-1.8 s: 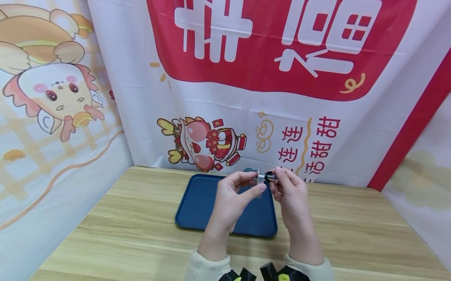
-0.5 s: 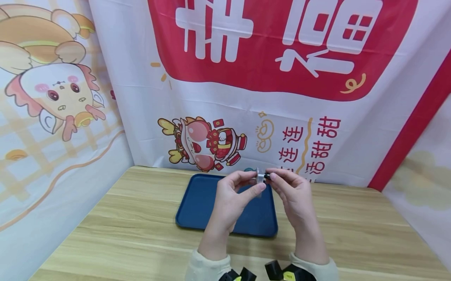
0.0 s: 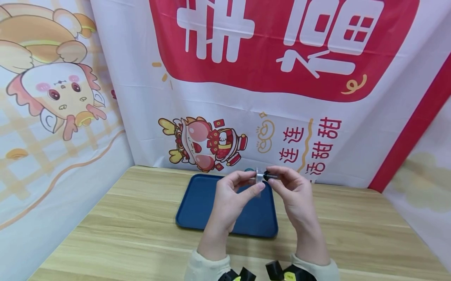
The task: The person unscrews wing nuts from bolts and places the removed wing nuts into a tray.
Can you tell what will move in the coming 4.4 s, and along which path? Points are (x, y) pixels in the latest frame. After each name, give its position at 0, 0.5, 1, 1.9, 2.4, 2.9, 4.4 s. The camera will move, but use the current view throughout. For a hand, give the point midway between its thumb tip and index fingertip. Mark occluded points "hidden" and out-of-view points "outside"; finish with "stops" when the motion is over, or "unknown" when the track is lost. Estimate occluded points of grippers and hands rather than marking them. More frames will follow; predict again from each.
right hand: (264, 174) (277, 168) (272, 171) (269, 172) (271, 172) (268, 173) (272, 169)

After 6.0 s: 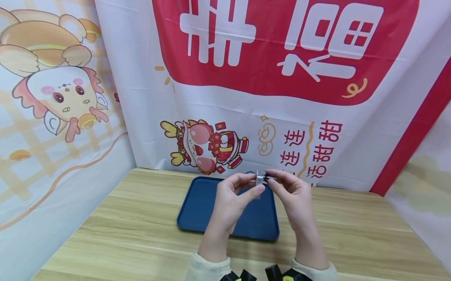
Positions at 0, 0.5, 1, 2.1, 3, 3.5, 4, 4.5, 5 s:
right hand: (265, 174) (268, 173) (273, 171) (264, 176) (274, 171) (271, 173) (267, 174) stops

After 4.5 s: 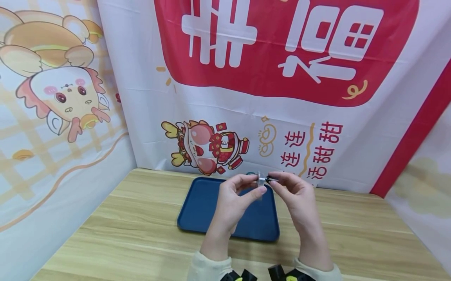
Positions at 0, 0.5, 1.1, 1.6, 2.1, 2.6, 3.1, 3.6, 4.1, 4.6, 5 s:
right hand: (267, 177) (267, 178) (274, 174) (272, 174) (268, 176) (266, 178) (267, 178) (278, 174) (272, 177) (268, 179) (266, 178)

